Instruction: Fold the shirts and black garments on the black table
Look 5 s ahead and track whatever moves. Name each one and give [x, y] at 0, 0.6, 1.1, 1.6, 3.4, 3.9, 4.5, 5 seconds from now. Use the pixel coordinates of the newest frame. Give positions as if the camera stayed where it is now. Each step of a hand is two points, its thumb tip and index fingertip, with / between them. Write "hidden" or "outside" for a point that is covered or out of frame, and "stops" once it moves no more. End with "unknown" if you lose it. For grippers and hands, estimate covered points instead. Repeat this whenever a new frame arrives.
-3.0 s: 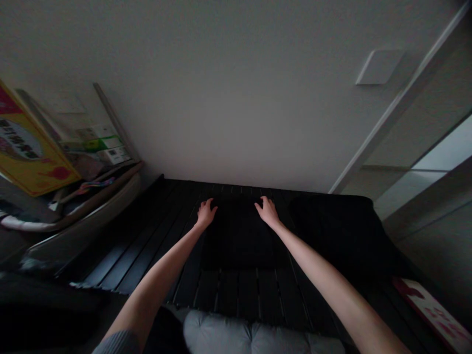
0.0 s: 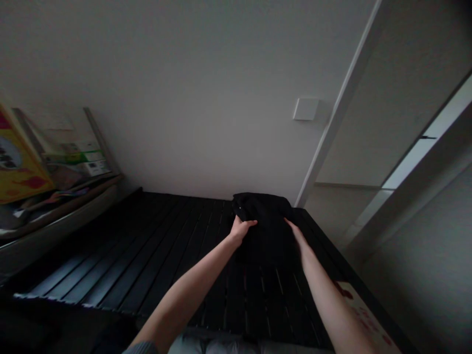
large black garment: [264, 226] [117, 184] [119, 222] [96, 217] hidden [91, 227] [75, 240] [53, 249]
light gray shirt: hidden [170, 217] [170, 217] [171, 215] [138, 217] [133, 222] [126, 227] [100, 208]
left hand: [257, 221]/[248, 213] [140, 183]/[145, 181] [137, 214]/[138, 215] [128, 196]/[132, 201] unknown

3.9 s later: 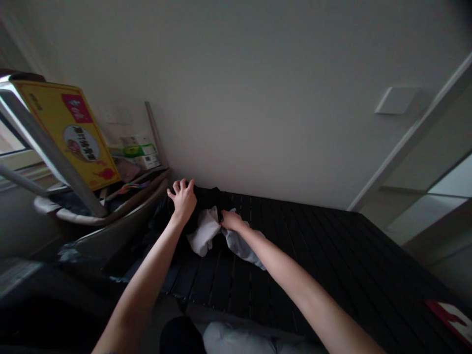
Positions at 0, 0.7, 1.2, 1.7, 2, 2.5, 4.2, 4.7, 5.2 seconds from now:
large black garment: [164, 216] [152, 228] [140, 235] stops
light gray shirt: [225, 216] [213, 220] [192, 199] [204, 217] [180, 207] [198, 241] stops
black T-shirt with logo: hidden hidden hidden hidden hidden [235, 262] [292, 236] [331, 241] [344, 243]
small black garment: hidden hidden hidden [227, 220] [220, 201] [238, 212] [192, 210] stops
left hand: [192, 194]/[194, 183] [183, 198]/[184, 198] [168, 186]/[166, 184] [209, 221]/[215, 209] [183, 217]/[187, 205] [225, 221]/[227, 211] [284, 229]/[292, 211] [306, 232]/[307, 235] [301, 255]/[306, 237]

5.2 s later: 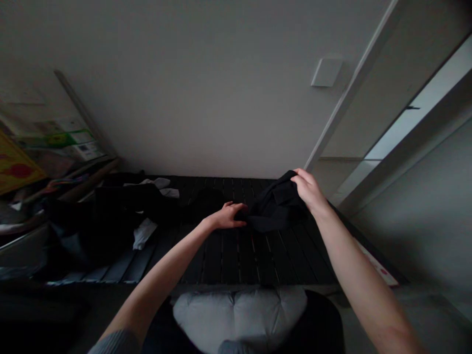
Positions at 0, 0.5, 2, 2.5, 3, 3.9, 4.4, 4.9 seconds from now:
black T-shirt with logo: [269, 208] [269, 193] [235, 233] [242, 219] [242, 220] [236, 226] [234, 224] [240, 222]
left hand: [244, 225]/[250, 209] [223, 192]/[228, 186] [194, 216]/[196, 210] unknown
right hand: [292, 178]/[289, 177] [325, 183]/[322, 179] [229, 204]/[228, 202] [280, 191]/[279, 190] [256, 188]/[258, 184] [255, 185]/[255, 184] [248, 195]/[250, 188] [254, 190]/[256, 183]

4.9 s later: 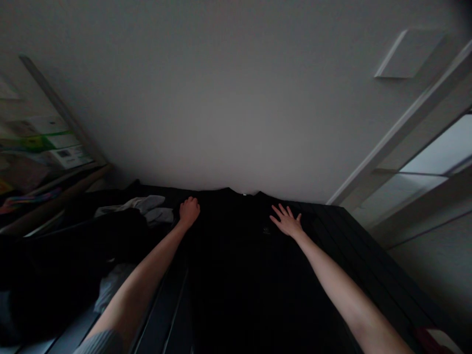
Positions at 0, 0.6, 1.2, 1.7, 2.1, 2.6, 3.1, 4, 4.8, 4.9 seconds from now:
black T-shirt with logo: [251, 265] [248, 268] [260, 290] [246, 296] [235, 306] [246, 319] [260, 315] [252, 306] [264, 307] [263, 302]
left hand: [199, 204]/[200, 201] [190, 201]/[184, 196] [240, 282]/[244, 257] [178, 333]/[202, 295] outside/[151, 329] outside/[155, 320] outside outside outside outside
right hand: [271, 217]/[273, 206] [271, 217]/[273, 206] [280, 233]/[284, 222] [289, 310]/[291, 279] [292, 307]/[292, 280] [217, 336]/[217, 313] [190, 282]/[198, 263] [171, 226]/[179, 213] [230, 229]/[230, 225] [229, 229]/[228, 224]

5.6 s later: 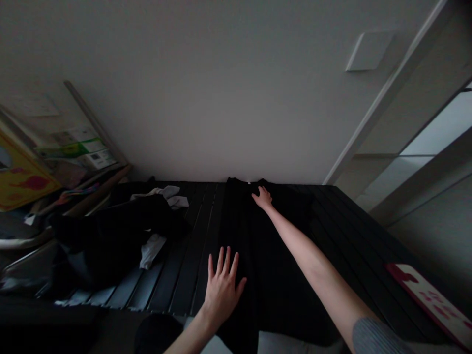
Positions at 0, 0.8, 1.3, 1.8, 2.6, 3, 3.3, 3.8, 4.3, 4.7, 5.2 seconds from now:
black T-shirt with logo: [267, 254] [268, 252] [261, 254] [256, 254] [251, 244] [251, 245] [249, 245] [248, 250] [248, 267] [247, 235] [248, 225]
left hand: [241, 278]/[240, 255] [262, 290]/[252, 262] [261, 291]/[253, 262] [262, 293]/[252, 262] [252, 295]/[251, 275] [227, 329]/[235, 299] [206, 341]/[233, 309] [209, 323]/[234, 314] [234, 340]/[241, 323] [227, 210]/[228, 208] [239, 217]/[237, 207]

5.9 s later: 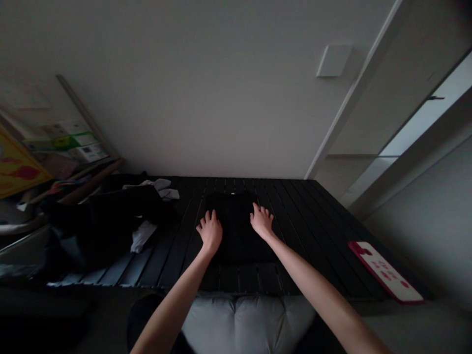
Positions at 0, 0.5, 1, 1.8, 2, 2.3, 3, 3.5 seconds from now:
black T-shirt with logo: [235, 226] [243, 222] [288, 201] [311, 210] stops
small black garment: [142, 204] [142, 204] [142, 204] [142, 204] [142, 204] [142, 204] [229, 240] [235, 240]
left hand: [217, 221]/[213, 211] [230, 222]/[229, 210] [282, 199]/[274, 182] [224, 213]/[218, 204] [200, 215]/[195, 207] [154, 213]/[153, 199] [231, 242]/[234, 237] [227, 256]/[232, 254]
right hand: [253, 214]/[255, 206] [267, 209]/[266, 207] [315, 182]/[314, 176] [277, 219]/[278, 208] [273, 224]/[274, 216] [271, 225]/[274, 220] [273, 224]/[274, 221] [243, 237]/[241, 231]

